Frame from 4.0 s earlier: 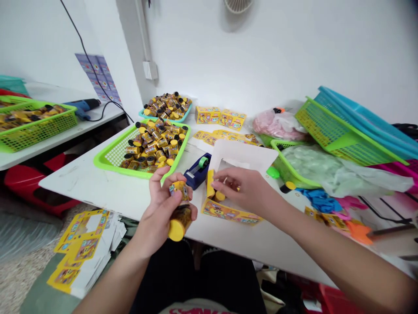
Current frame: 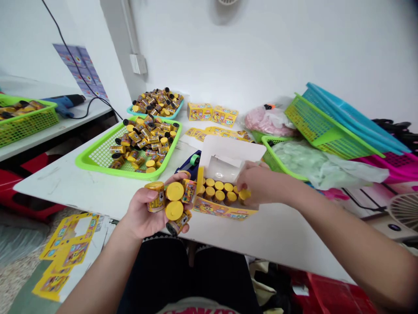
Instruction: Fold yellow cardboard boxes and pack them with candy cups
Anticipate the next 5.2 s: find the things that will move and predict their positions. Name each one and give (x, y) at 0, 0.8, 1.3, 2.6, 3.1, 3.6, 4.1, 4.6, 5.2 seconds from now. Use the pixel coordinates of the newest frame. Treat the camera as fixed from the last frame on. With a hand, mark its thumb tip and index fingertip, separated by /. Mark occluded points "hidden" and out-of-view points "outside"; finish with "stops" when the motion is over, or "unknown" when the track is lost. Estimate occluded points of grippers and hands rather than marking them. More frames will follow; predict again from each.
handful of yellow candy cups: (172, 203) (177, 227) (175, 223) (168, 214) (180, 219) (183, 227) (160, 215) (175, 208) (167, 205)
yellow-lidded candy cup: hidden hidden (217, 193) (242, 197) hidden hidden hidden hidden hidden
yellow-lidded candy cup: (178, 223) (185, 253) (182, 249) (176, 236) (184, 247) (191, 245) (169, 226) (191, 219) (212, 185)
left hand: (157, 193)/(182, 176) (154, 209)/(192, 193) (150, 200)/(186, 186) (155, 190)/(176, 184) (171, 193)/(189, 193) (176, 193)/(194, 205) (156, 188)/(171, 186) (175, 185)/(183, 187) (167, 207)/(170, 190)
right hand: (251, 199)/(241, 194) (200, 214)/(184, 191) (216, 200)/(203, 188) (247, 208)/(242, 206) (189, 238)/(184, 185) (206, 208)/(176, 223) (220, 201)/(209, 192) (188, 233)/(184, 204) (207, 191)/(202, 192)

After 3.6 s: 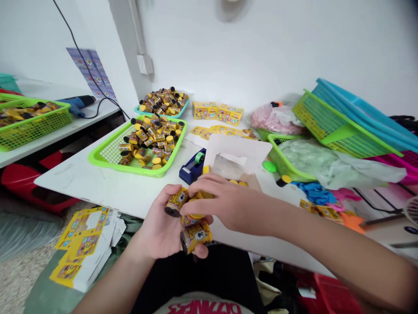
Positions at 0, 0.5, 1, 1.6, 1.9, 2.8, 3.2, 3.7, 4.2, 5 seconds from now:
handful of yellow candy cups: (189, 220) (167, 208) (181, 201) (174, 199) (178, 202) (191, 196) (221, 178) hidden hidden hidden
yellow-lidded candy cup: (197, 236) (176, 218) (196, 211) (217, 182) (218, 182) hidden hidden hidden hidden hidden
handful of yellow candy cups: hidden hidden hidden hidden hidden hidden hidden (148, 137) (143, 148) (147, 137)
left hand: (182, 188)/(200, 199) (163, 182)/(177, 181) (181, 179)/(189, 181) (174, 200)/(176, 185) (178, 205)/(181, 190) (199, 212)/(183, 174) (170, 163)/(156, 139) (156, 147)/(152, 125) (153, 149)/(151, 140) (156, 124)/(156, 125)
right hand: (211, 203)/(182, 216) (224, 198)/(214, 189) (194, 225)/(190, 198) (212, 187)/(207, 189) (206, 189)/(205, 187) (207, 186)/(204, 181) (217, 183)/(212, 174) (224, 180)/(223, 170) (254, 195)/(248, 192) (243, 195)/(237, 189)

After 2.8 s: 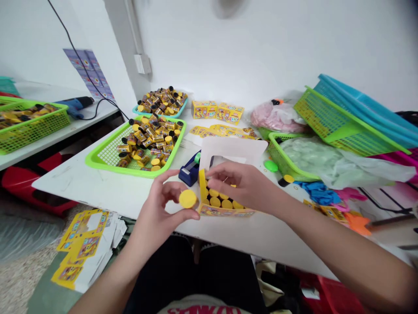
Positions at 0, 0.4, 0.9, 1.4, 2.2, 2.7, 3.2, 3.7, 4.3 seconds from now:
handful of yellow candy cups: (189, 200) (220, 180) hidden hidden hidden hidden hidden hidden hidden
handful of yellow candy cups: hidden hidden (146, 137) (141, 149) (142, 139) (202, 205) (215, 187) (194, 169) (197, 182)
yellow-lidded candy cup: hidden hidden hidden hidden hidden (222, 196) (231, 162) (232, 169) (218, 187)
left hand: (197, 216)/(181, 177) (166, 165)/(152, 140) (155, 148)/(150, 125) (151, 150)/(150, 141) (150, 125)/(152, 126) (210, 199)/(221, 201) (220, 157)/(237, 178) (203, 144)/(209, 158) (209, 170)/(212, 172)
right hand: (205, 189)/(202, 184) (216, 184)/(211, 176) (223, 181)/(223, 171) (254, 197)/(248, 194) (243, 198)/(237, 191) (215, 201)/(204, 182) (238, 165)/(219, 156) (226, 175)/(223, 167) (213, 184)/(214, 183)

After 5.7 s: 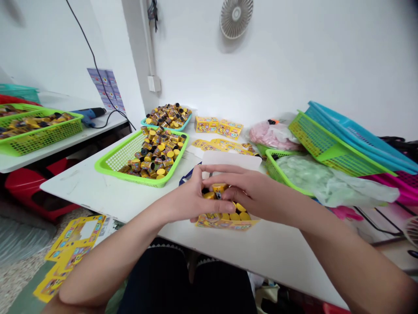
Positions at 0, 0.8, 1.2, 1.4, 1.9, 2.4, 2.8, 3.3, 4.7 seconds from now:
handful of yellow candy cups: (213, 194) (204, 171) (181, 166) (182, 190) (195, 226) (204, 195) (226, 197) (245, 202) (246, 202)
pair of yellow-lidded candy cups: hidden (217, 197) (229, 184) (220, 191) (224, 192) (228, 193) stops
handful of yellow candy cups: hidden hidden hidden hidden hidden hidden hidden (156, 164) (144, 137)
left hand: (237, 209)/(217, 173) (199, 147)/(200, 154) (190, 155)/(176, 151) (186, 177)/(174, 168) (199, 206)/(198, 183) (212, 208)/(202, 187) (236, 208)/(215, 175) (156, 177)/(160, 157) (157, 143)/(155, 134)
right hand: (225, 190)/(199, 187) (218, 198)/(203, 181) (232, 189)/(217, 181) (229, 196)/(218, 189) (218, 194)/(205, 204) (249, 197)/(239, 192) (230, 212)/(217, 189) (254, 201)/(241, 194) (271, 245)/(266, 240)

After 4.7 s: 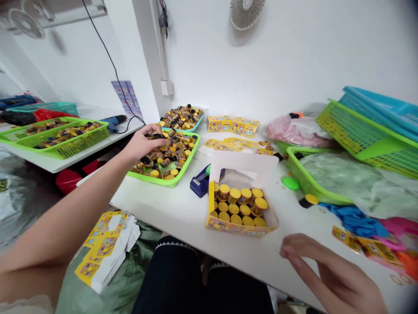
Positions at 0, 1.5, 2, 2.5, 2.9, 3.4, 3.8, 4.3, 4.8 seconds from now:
handful of yellow candy cups: (155, 140) (189, 238) (185, 232) (201, 201) (223, 196) (225, 198) (222, 195) hidden hidden
yellow-lidded candy cup: hidden (185, 250) (183, 242) (239, 219) (241, 209) (231, 207) (228, 204) (218, 202) hidden
left hand: (167, 145)/(165, 136) (196, 192)/(208, 197) (189, 192)/(196, 195) (214, 207)/(200, 189) (220, 205)/(227, 191) (218, 196)/(225, 191) (216, 186)/(217, 193) (201, 166)/(216, 165) (172, 181)/(176, 165)
right hand: (289, 258)/(283, 252) (252, 200)/(234, 190) (239, 204)/(234, 191) (238, 223)/(237, 203) (239, 214)/(231, 201) (225, 212)/(231, 211) (224, 211)/(230, 210) (216, 207)/(213, 197) (220, 198)/(219, 185)

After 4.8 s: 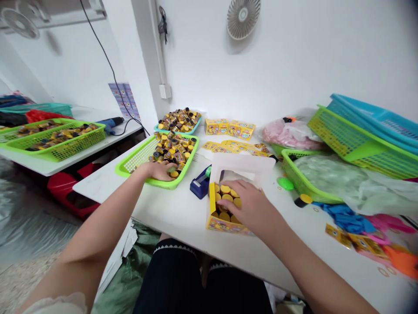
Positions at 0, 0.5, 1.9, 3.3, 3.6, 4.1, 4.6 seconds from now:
handful of yellow candy cups: (169, 170) (171, 170) (170, 171) (188, 224) (197, 207) (183, 224) (182, 225)
yellow-lidded candy cup: hidden hidden hidden (215, 186) (225, 206) (228, 215) hidden
left hand: (172, 183)/(176, 167) (170, 184)/(176, 171) (176, 180)/(178, 175) (202, 225)/(215, 199) (204, 202)/(208, 185) (187, 216)/(189, 198) (187, 213)/(186, 197)
right hand: (222, 199)/(220, 185) (243, 214)/(236, 206) (207, 213)/(201, 206) (222, 193)/(222, 184) (227, 202)/(222, 194) (223, 212)/(223, 208) (206, 236)/(206, 203)

